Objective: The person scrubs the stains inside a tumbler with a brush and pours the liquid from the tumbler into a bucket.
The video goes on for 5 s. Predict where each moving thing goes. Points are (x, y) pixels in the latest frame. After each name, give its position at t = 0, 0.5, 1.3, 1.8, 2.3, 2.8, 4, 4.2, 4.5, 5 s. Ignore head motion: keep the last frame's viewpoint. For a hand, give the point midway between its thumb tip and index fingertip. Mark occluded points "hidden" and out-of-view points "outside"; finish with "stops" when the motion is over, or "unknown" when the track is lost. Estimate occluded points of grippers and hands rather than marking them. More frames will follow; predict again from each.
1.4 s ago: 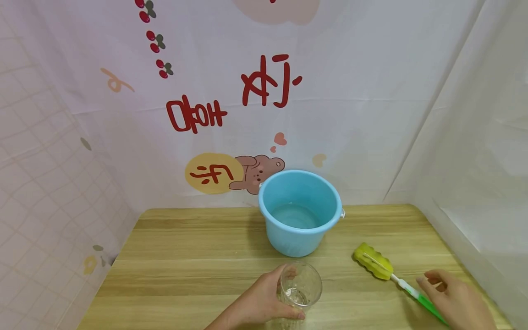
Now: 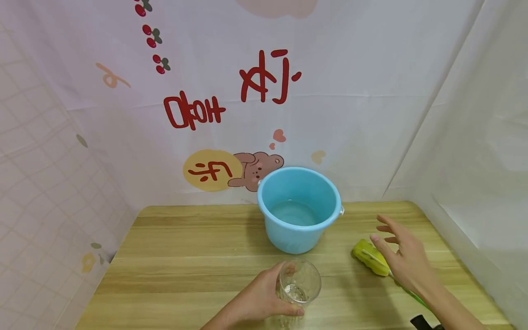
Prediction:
clear tumbler: (298, 287) (297, 287) (298, 287) (298, 287) (295, 283) (290, 279) (246, 250) (242, 245) (237, 236) (234, 222)
left hand: (303, 291) (303, 292) (303, 293) (303, 292) (300, 285) (294, 277) (250, 249) (245, 244) (241, 233) (238, 220)
right hand: (377, 226) (359, 215) (341, 207) (338, 206) stops

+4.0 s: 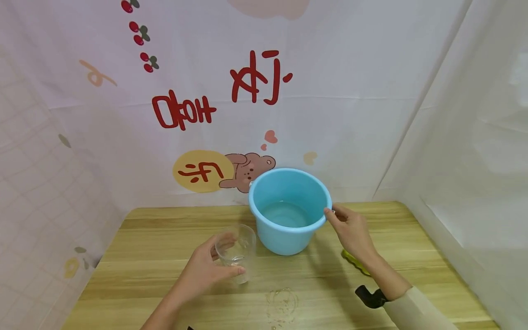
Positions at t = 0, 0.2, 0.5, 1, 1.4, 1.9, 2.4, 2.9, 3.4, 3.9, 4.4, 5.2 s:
clear tumbler: (237, 252) (232, 247) (227, 238) (225, 224) (226, 213) (231, 204) (238, 196) (241, 192) (247, 191) (253, 190) stops
left hand: (240, 252) (236, 246) (231, 235) (228, 222) (230, 212) (238, 198) (242, 190) (245, 187) (252, 188) (258, 188) (261, 190) (265, 192)

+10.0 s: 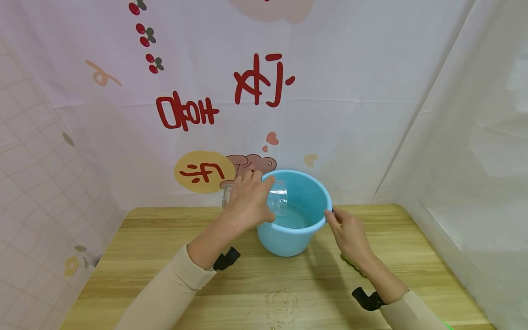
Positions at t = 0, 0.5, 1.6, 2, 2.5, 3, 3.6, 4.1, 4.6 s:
clear tumbler: (257, 196) (255, 196) (250, 193) (244, 197) (239, 209) (231, 213) (233, 226) (247, 244) (264, 262)
left hand: (274, 199) (272, 197) (257, 193) (249, 191) (244, 206) (233, 210) (236, 224) (251, 246) (269, 263)

